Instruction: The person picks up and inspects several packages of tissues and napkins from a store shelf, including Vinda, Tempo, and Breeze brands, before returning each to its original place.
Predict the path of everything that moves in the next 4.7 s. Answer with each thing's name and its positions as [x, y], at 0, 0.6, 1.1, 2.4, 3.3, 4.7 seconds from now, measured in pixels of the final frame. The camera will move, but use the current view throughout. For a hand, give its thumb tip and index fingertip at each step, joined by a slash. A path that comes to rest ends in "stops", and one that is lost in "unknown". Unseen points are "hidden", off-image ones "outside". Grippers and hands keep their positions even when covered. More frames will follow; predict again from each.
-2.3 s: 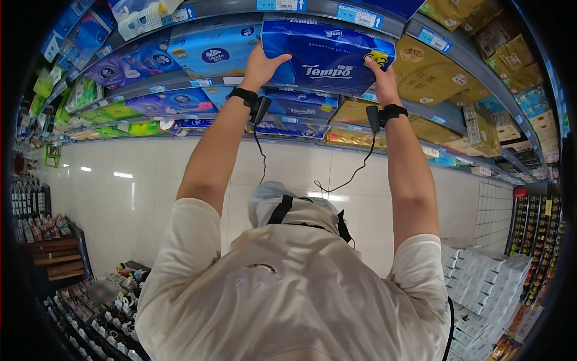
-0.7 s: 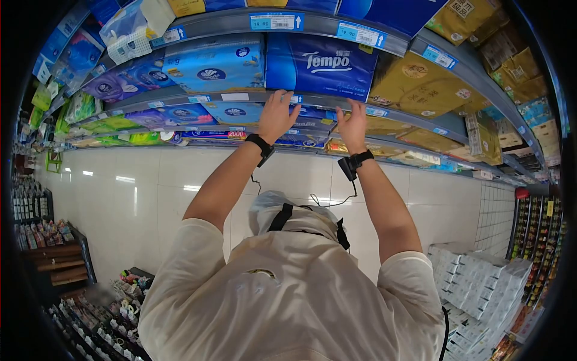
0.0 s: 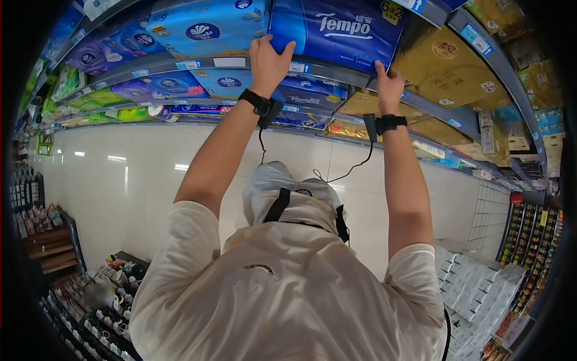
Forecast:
dark blue Tempo tissue multipack: [335, 32] [339, 31] [341, 36] [338, 16] [340, 11] [358, 16]
left hand: [292, 44]/[269, 35] [340, 10]/outside outside [326, 5]/outside outside [249, 202]/[245, 201]
right hand: [376, 63]/[385, 70] [371, 73]/[364, 80] [349, 60]/[336, 60] [346, 27]/[332, 27] [371, 39]/[364, 43] [365, 270]/[361, 268]

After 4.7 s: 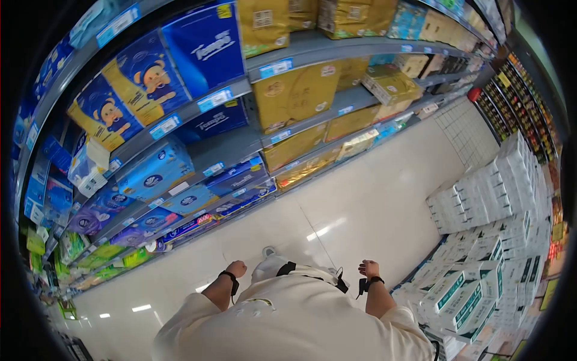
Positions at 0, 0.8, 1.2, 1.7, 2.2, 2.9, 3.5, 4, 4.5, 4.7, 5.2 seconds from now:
gold Breeze tissue multipack: [392, 88] [392, 88] [392, 88] [392, 88] [392, 88] [392, 88] [392, 88] [390, 85] [407, 91] [416, 96] [428, 100]
left hand: [246, 267]/[244, 269] [323, 254]/[317, 256] [354, 221]/[348, 224] [378, 189]/[373, 192] [392, 191]/[389, 196] [388, 125]/[380, 127] [392, 86]/[375, 87] [391, 89]/[382, 93] [406, 95]/[397, 95] [415, 99]/[406, 99] [421, 104]/[413, 104]
right hand: [363, 259]/[361, 261] [410, 277]/[407, 277] [431, 247]/[428, 248] [446, 191]/[444, 193] [438, 154]/[436, 156] [426, 121]/[423, 124] [420, 78]/[415, 79] [413, 82]/[407, 80] [434, 91]/[426, 87] [442, 91]/[432, 90] [456, 91]/[442, 88]

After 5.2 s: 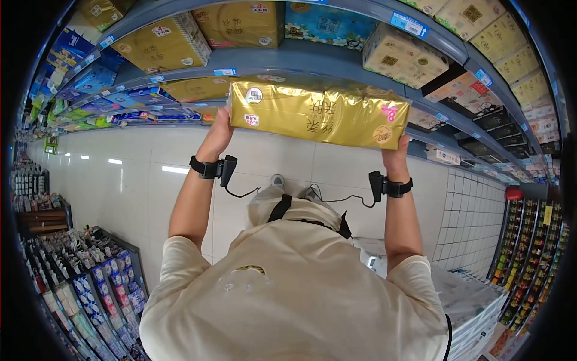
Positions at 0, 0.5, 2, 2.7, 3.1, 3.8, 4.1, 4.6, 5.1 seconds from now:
gold Breeze tissue multipack: [318, 110] [328, 91] [265, 106] [248, 112] [244, 60] [246, 40] [244, 38] [246, 40] [240, 40]
left hand: [220, 103]/[246, 98] [260, 135]/[254, 92] [217, 104]/[216, 98] [213, 127]/[207, 113] [207, 73]/[197, 60] [208, 41]/[198, 29] [210, 42]/[194, 35] [214, 42]/[197, 37] [216, 52]/[193, 42]
right hand: [408, 137]/[385, 109] [436, 121]/[404, 93] [307, 118]/[315, 99] [289, 120]/[297, 100] [268, 70]/[281, 62] [262, 41]/[276, 38] [260, 37]/[274, 32] [257, 36]/[277, 31] [257, 33]/[276, 30]

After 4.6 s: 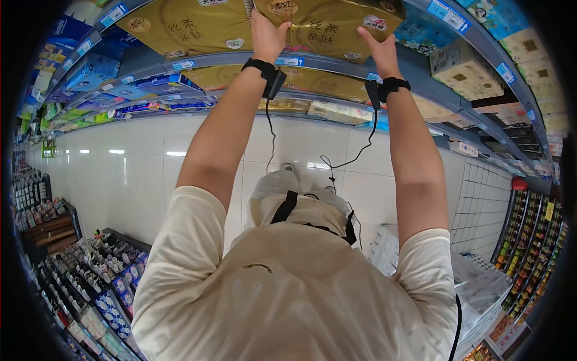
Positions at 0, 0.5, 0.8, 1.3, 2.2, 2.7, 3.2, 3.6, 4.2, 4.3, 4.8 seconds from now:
gold Breeze tissue multipack: [326, 27] [318, 25] [313, 25] stops
left hand: [290, 24]/[263, 12] [299, 38]/[259, 19] [296, 38]/[258, 19] [286, 60]/[277, 68] [330, 192]/[321, 189] [380, 185]/[371, 182] [416, 164]/[411, 161] [433, 162]/[427, 159] [431, 178]/[425, 177] [423, 183]/[416, 184] [388, 209]/[380, 211]
right hand: [360, 32]/[375, 28] [359, 27]/[368, 25] [356, 26]/[367, 26] [390, 67]/[389, 69] [401, 251]/[396, 252] [412, 250]/[409, 250] [435, 242]/[432, 240] [445, 234]/[442, 233] [465, 209]/[462, 209] [465, 206]/[462, 206] [458, 200]/[455, 200]

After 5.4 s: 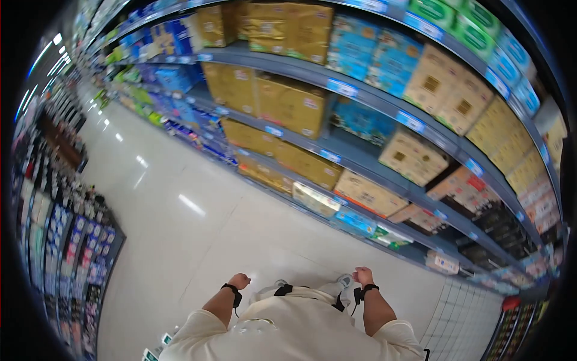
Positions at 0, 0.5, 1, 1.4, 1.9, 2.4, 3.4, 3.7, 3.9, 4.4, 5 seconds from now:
left hand: [250, 279]/[249, 282] [230, 285]/[231, 286] [220, 269]/[223, 273] [212, 258]/[216, 261] [163, 227]/[167, 230] [133, 195]/[136, 199] [132, 130]/[133, 132] [135, 122]/[135, 124] [135, 108]/[138, 107] [123, 70]/[124, 62] [137, 52]/[140, 45]
right hand: [356, 267]/[353, 269] [310, 228]/[311, 230] [271, 187]/[272, 189] [248, 175]/[250, 178] [202, 155]/[204, 158] [175, 142]/[177, 145] [159, 126]/[160, 128] [152, 131]/[153, 133] [150, 121]/[152, 121] [131, 75]/[135, 65] [137, 53]/[147, 43]

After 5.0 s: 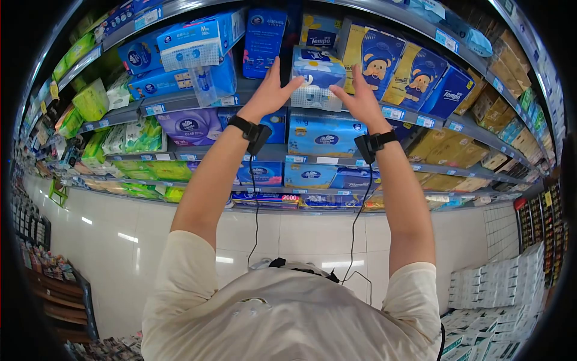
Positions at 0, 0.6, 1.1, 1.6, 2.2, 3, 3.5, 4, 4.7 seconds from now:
light blue floral Tempo tissue pack: [317, 78] [317, 75] [325, 55] [343, 86] [302, 110] [318, 48] stops
left hand: [299, 79]/[276, 57] [308, 77]/[299, 63] [283, 40]/[287, 17] [314, 109]/[286, 51] [277, 125]/[267, 97] [306, 69]/[280, 32] [310, 74]/[290, 42] [311, 73]/[290, 46] [313, 71]/[294, 50]
right hand: [331, 88]/[358, 66] [328, 81]/[335, 67] [334, 71]/[364, 26] [371, 77]/[377, 60] [323, 108]/[337, 83] [313, 74]/[331, 60] [319, 76]/[334, 65] [317, 89]/[327, 75] [313, 90]/[324, 79]

